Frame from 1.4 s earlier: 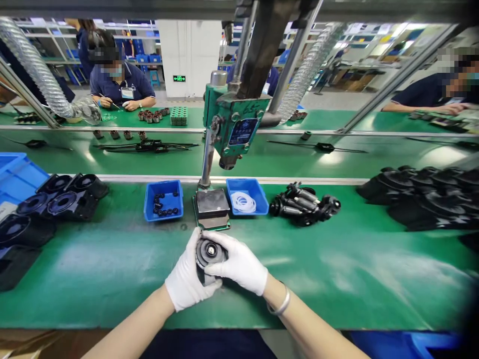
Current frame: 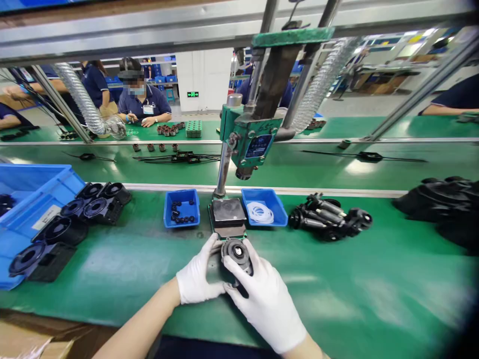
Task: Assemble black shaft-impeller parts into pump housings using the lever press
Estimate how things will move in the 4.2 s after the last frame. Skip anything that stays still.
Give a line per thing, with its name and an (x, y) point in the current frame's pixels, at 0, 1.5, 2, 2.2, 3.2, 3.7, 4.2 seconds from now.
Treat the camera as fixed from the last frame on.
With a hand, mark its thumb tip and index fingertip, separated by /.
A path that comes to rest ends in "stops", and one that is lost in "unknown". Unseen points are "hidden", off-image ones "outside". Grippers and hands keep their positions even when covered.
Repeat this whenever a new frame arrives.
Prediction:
black pump housing with impeller: (234, 261) (237, 270) (237, 267) (238, 267) (247, 265) stops
left hand: (231, 290)/(217, 233) (242, 290)/(225, 234) (243, 288)/(227, 238) (244, 288)/(228, 242) (256, 277)/(236, 238) (255, 276)/(233, 237) (254, 276)/(231, 236)
right hand: (234, 278)/(224, 257) (295, 255)/(274, 258) (266, 263)/(254, 248) (288, 258)/(272, 253) (261, 264)/(252, 238) (282, 257)/(267, 254) (302, 249)/(278, 245)

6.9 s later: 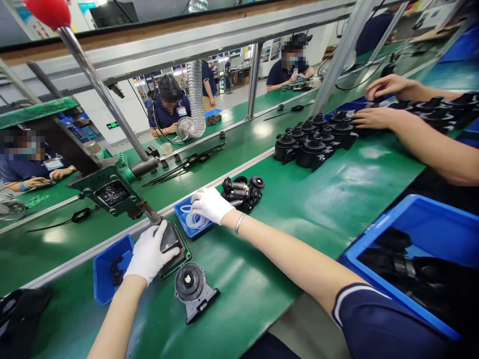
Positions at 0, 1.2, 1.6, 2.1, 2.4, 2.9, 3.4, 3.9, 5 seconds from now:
black pump housing with impeller: (193, 288) (193, 288) (197, 291) (194, 289) (195, 286) (190, 288) (197, 286) (196, 288) (205, 282)
white sealing ring: (195, 217) (186, 279) hidden hidden hidden hidden hidden hidden hidden
left hand: (173, 247)/(165, 223) (178, 292)/(180, 287) (180, 303)/(188, 301) (206, 309)/(171, 263) (205, 302)/(171, 261) (205, 302)/(170, 262) (205, 305)/(173, 261) (204, 306)/(174, 263) unknown
right hand: (191, 214)/(194, 212) (194, 269)/(191, 278) (206, 324)/(205, 293) (196, 267)/(187, 248) (220, 244)/(213, 255) (194, 273)/(186, 256) (218, 247)/(214, 267) (236, 242)/(240, 275) (321, 236)/(315, 218)

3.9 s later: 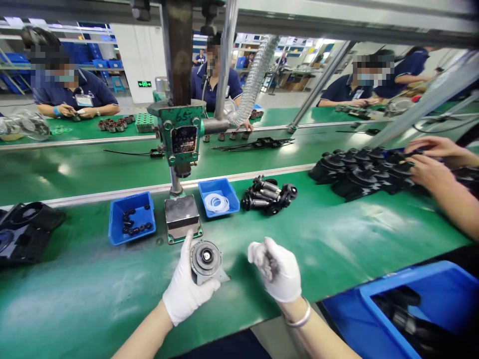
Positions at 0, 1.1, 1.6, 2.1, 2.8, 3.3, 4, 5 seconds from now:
black pump housing with impeller: (207, 262) (215, 260) (215, 260) (204, 267) (194, 270) (198, 268) (191, 275) (191, 276)
black pump cover with spout: hidden hidden hidden (296, 261) (251, 253) (244, 246) (190, 259) (192, 260)
right hand: (270, 237)/(263, 268) (355, 264)/(354, 245) (431, 310)/(436, 310) (312, 260)/(300, 246) (269, 252)/(269, 226) (240, 249)/(238, 236) (190, 260)/(185, 241) (190, 259)/(184, 233)

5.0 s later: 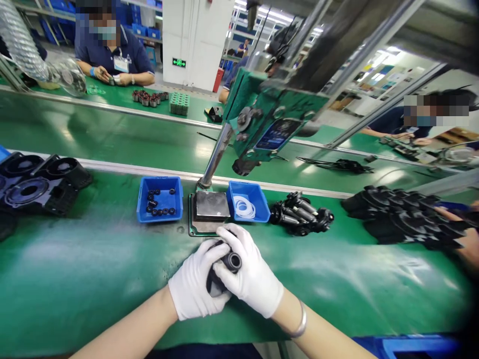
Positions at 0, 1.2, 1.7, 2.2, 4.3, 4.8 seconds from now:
black pump housing with impeller: (217, 277) (223, 197) (223, 197) (222, 197) (243, 298) (264, 262)
black pump cover with spout: (225, 263) (230, 183) (231, 183) (230, 182) (268, 301) (289, 271)
press lever with red knob: hidden hidden hidden (469, 166) outside outside
left hand: (225, 287)/(229, 247) (231, 207)/(221, 174) (231, 210)/(220, 173) (231, 212)/(218, 173) (244, 283)/(233, 246) (279, 288)/(262, 243)

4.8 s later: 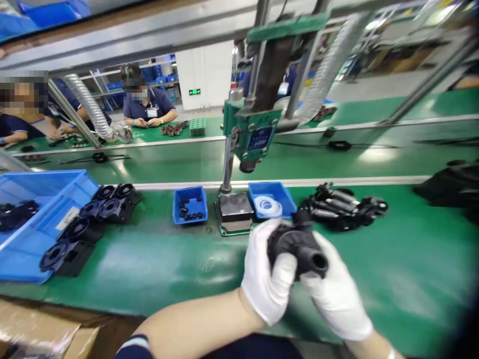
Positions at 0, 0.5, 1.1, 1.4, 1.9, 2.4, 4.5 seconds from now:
black pump housing with impeller: (286, 249) (374, 286) outside hidden hidden hidden hidden
black pump cover with spout: (304, 250) (382, 272) outside hidden hidden hidden hidden
left hand: (290, 260)/(278, 230) (307, 273)/(321, 272) (283, 268)/(293, 278) (287, 306)/(294, 313) (239, 272)/(238, 290) (241, 278)/(240, 285) (246, 269)/(246, 277)
right hand: (299, 266)/(295, 231) (375, 291)/(414, 264) outside (271, 227)/(261, 222) (226, 242)/(219, 245) (225, 243)/(220, 245) unknown

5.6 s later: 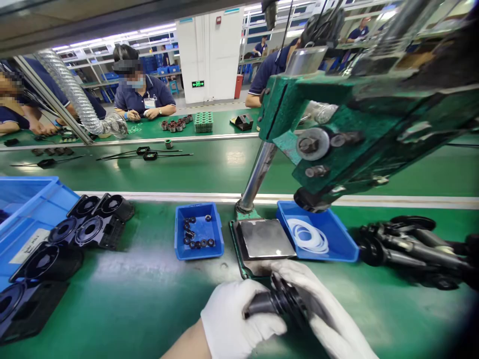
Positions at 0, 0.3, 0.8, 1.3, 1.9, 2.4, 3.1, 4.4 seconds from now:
black shaft-impeller part: (281, 302) (281, 307) (278, 307) (274, 316) (274, 316) (274, 316) (275, 317) (273, 320)
left hand: (286, 325)/(274, 307) (290, 331)/(273, 313) (281, 326)/(258, 310) (278, 328)/(254, 316) (276, 329)/(253, 320) (276, 328)/(253, 318) (275, 326)/(253, 318) (276, 321)/(257, 304)
right hand: (303, 314)/(282, 278) (305, 318)/(290, 287) (293, 318)/(279, 289) (285, 329)/(274, 305) (281, 328)/(274, 306) (281, 326)/(274, 307) (281, 325)/(274, 306) (272, 327)/(278, 305)

